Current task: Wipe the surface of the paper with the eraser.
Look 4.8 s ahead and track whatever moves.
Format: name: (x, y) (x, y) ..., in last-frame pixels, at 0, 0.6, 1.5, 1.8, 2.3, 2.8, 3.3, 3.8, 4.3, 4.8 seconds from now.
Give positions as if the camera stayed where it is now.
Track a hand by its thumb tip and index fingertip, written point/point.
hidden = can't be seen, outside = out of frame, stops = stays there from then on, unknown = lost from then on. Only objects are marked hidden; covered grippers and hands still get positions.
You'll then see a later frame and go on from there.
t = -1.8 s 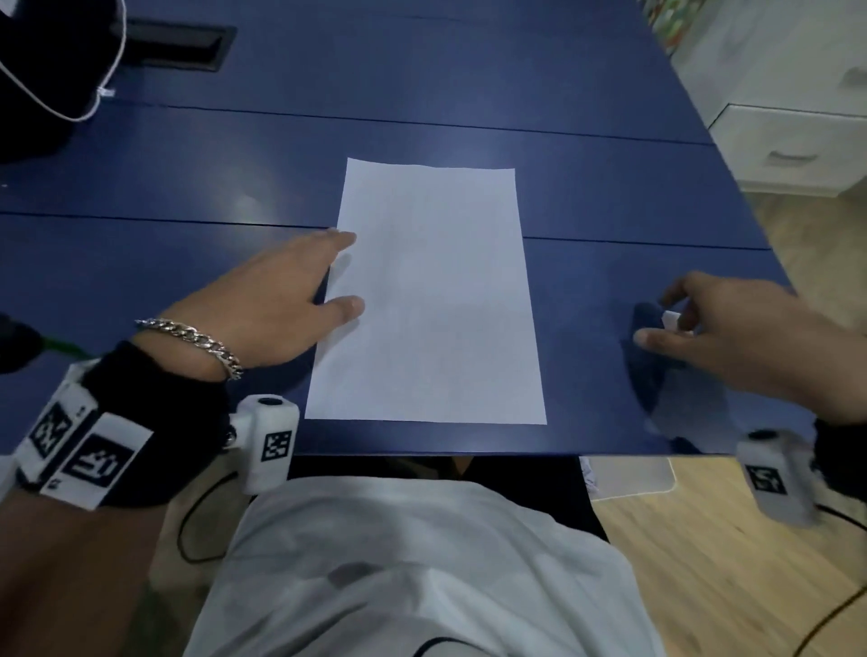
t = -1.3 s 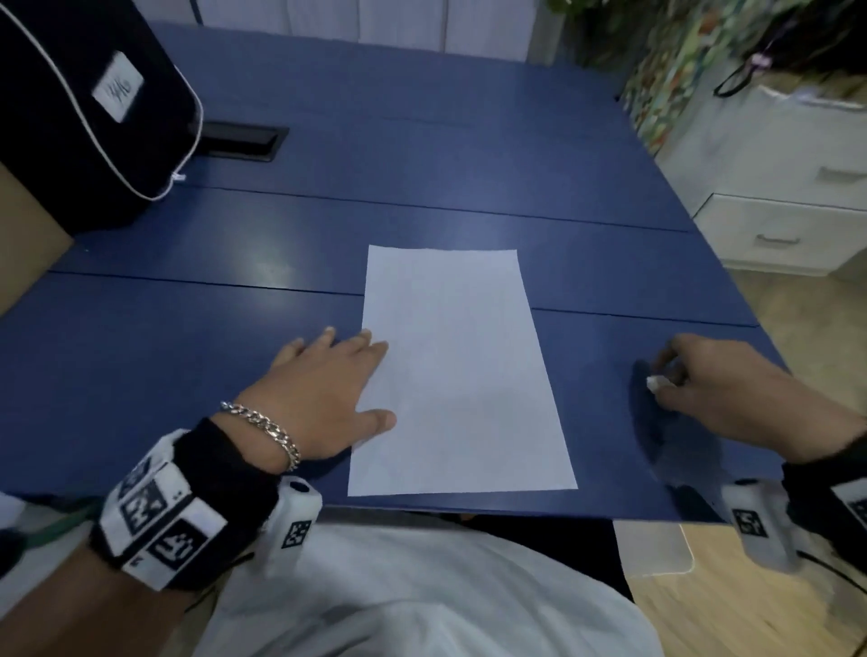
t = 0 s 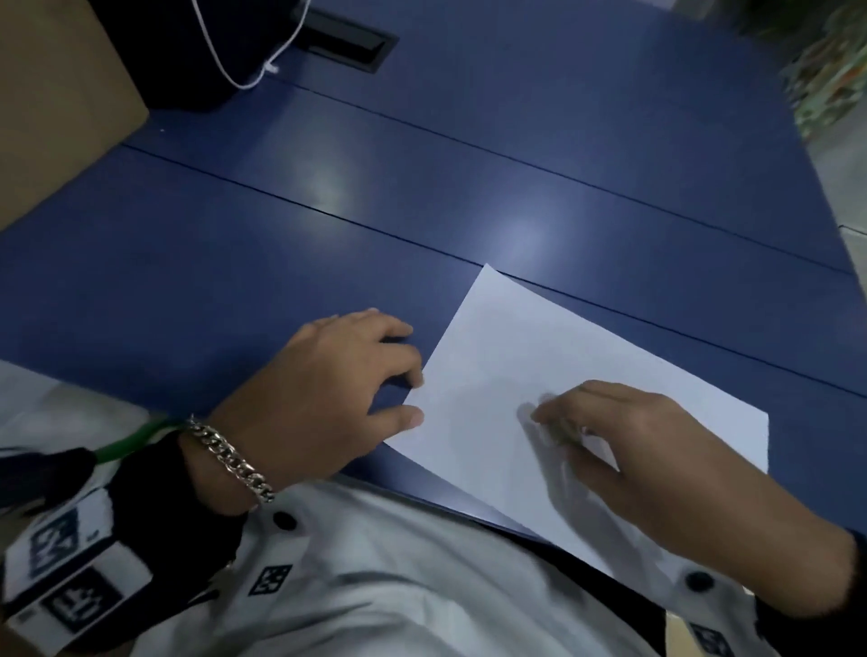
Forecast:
white sheet of paper: (585, 427) (571, 412) (571, 415) (574, 418) (576, 419) (578, 421) (584, 466) (582, 471) stops
small white eraser: (569, 431) (471, 382) (438, 405) (432, 407) (443, 384) (469, 351) (553, 398) (466, 394) (451, 382) (479, 433)
left hand: (425, 416)/(417, 388) (429, 471)/(459, 329) (432, 475)/(457, 319) (434, 473)/(456, 321) (434, 474)/(458, 320) (437, 472)/(458, 320) (425, 410)/(461, 313) unknown
right hand: (568, 453)/(533, 432) (494, 399)/(471, 379) (459, 423)/(459, 420) (455, 423)/(449, 419) (459, 396)/(461, 389) (477, 358)/(472, 350) (559, 406)/(555, 398) (472, 397)/(472, 389) (468, 398)/(463, 387) (495, 445)/(489, 438)

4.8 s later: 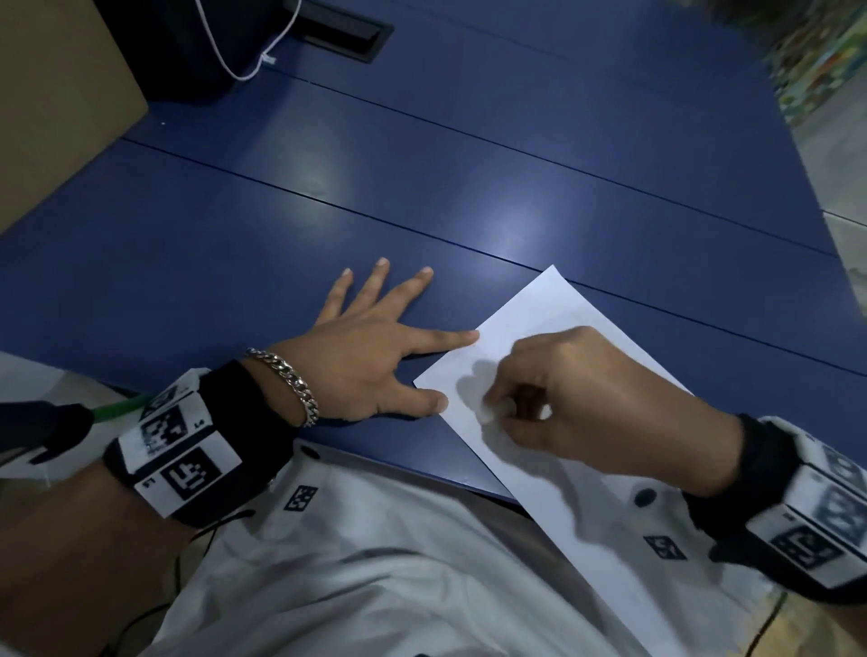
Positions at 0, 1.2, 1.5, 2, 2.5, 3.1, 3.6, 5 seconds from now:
white sheet of paper: (589, 447) (559, 332) (558, 334) (569, 354) (600, 406) (596, 405) (596, 406) (575, 448)
small white eraser: (497, 409) (516, 434) (516, 435) (591, 412) (509, 360) (502, 396) (513, 398) (593, 415)
left hand: (449, 401)/(479, 327) (501, 458)/(519, 340) (503, 460)/(520, 339) (451, 422)/(507, 322) (491, 428)/(503, 316) (493, 429)/(484, 296) (490, 427)/(486, 288) (506, 408)/(489, 280)
right hand: (507, 424)/(501, 417) (521, 443)/(527, 447) (516, 443)/(521, 444) (590, 422)/(592, 411) (513, 375)/(503, 364) (504, 408)/(507, 390) (513, 417)/(512, 394) (591, 424)/(599, 424)

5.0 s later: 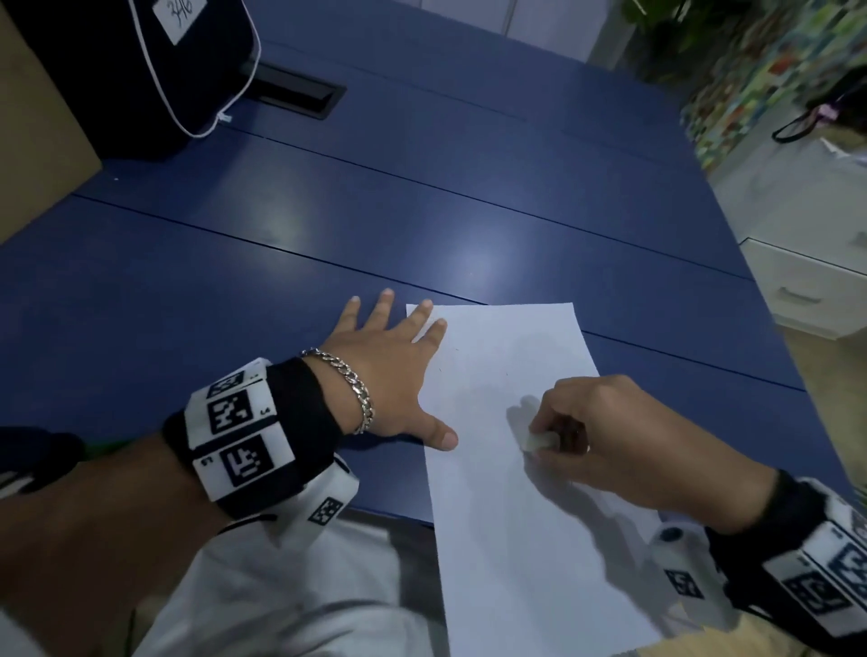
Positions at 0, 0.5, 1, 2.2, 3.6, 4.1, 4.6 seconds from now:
white sheet of paper: (528, 474) (504, 488) (503, 488) (502, 491) (509, 490) (518, 483) (519, 475)
small white eraser: (542, 440) (502, 348) (486, 377) (521, 358) (514, 381) (533, 428) (469, 406)
left hand: (461, 440)/(441, 317) (445, 434)/(460, 334) (460, 451)/(468, 324) (462, 450)/(480, 327) (470, 461)/(478, 328) (439, 484)/(463, 338) (439, 486)/(459, 334)
right hand: (541, 450)/(548, 449) (509, 350)/(498, 346) (487, 384)/(488, 380) (529, 365)/(522, 358) (524, 394)/(519, 388) (537, 432)/(533, 433) (476, 411)/(478, 410)

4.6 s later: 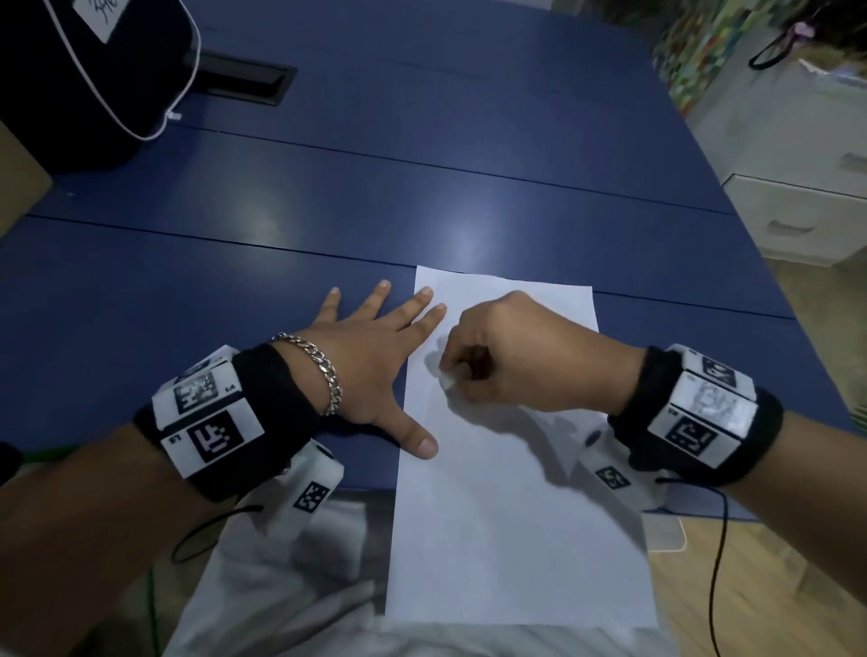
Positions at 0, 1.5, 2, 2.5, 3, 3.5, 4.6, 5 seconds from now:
white sheet of paper: (512, 436) (514, 437) (513, 436) (512, 434) (514, 430) (514, 428) (511, 414) (509, 415)
small white eraser: (455, 375) (479, 378) (465, 350) (486, 370) (451, 392) (444, 378) (461, 367) (454, 383)
left hand: (434, 457)/(439, 306) (439, 455)/(448, 310) (439, 456)/(447, 311) (442, 451)/(448, 305) (433, 476)/(434, 321) stops
right hand: (463, 380)/(465, 378) (491, 383)/(490, 381) (469, 362)/(471, 359) (494, 383)/(487, 379) (458, 401)/(462, 395) (456, 384)/(456, 388) (471, 376)/(455, 363) (465, 392)/(467, 392)

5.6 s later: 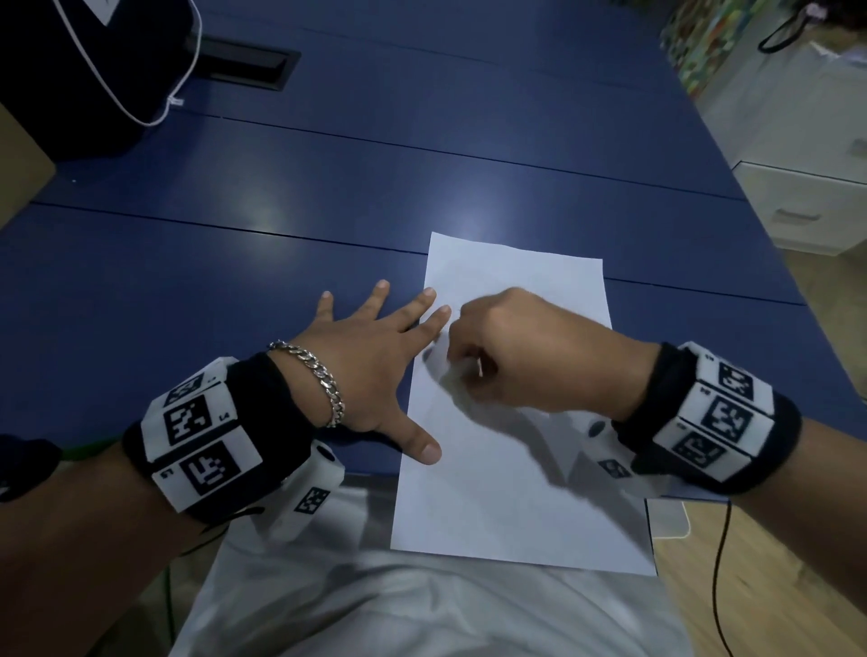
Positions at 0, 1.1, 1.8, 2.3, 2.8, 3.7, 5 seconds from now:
small white eraser: (463, 370) (469, 379) (474, 386) (489, 342) (478, 387) (487, 364) (512, 381)
left hand: (437, 462)/(445, 307) (440, 467)/(446, 310) (439, 465)/(444, 309) (448, 468)/(459, 320) (452, 476)/(450, 315) (453, 478)/(447, 315) (448, 455)/(437, 290)
right hand: (474, 379)/(476, 376) (476, 388)/(477, 388) (474, 397)/(474, 395) (489, 349)/(488, 344) (489, 399)/(487, 391) (492, 380)/(492, 375) (520, 391)/(512, 390)

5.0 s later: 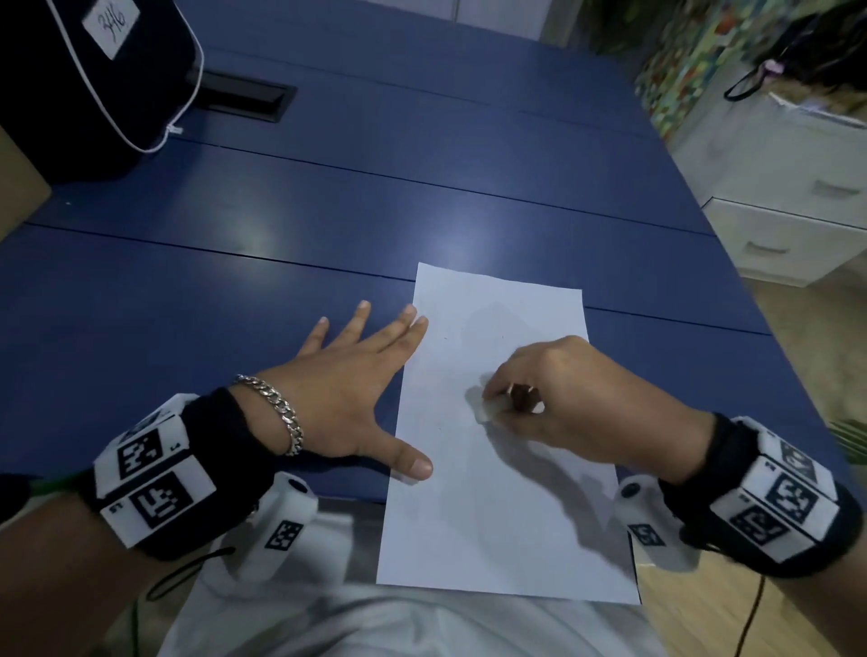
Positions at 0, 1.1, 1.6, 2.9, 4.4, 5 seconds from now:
white sheet of paper: (504, 423) (494, 422) (513, 421) (496, 388) (469, 385) (458, 390)
small white eraser: (496, 405) (509, 456) (573, 464) (559, 419) (524, 393) (489, 408)
left hand: (433, 478)/(424, 316) (438, 493)/(422, 334) (413, 382)/(413, 304) (390, 460)/(424, 417) (457, 494)/(468, 379) (453, 489)/(458, 351)
right hand: (504, 415)/(496, 414) (511, 469)/(505, 467) (574, 478)/(565, 475) (560, 418)/(549, 422) (525, 404)/(525, 407) (492, 411)/(484, 407)

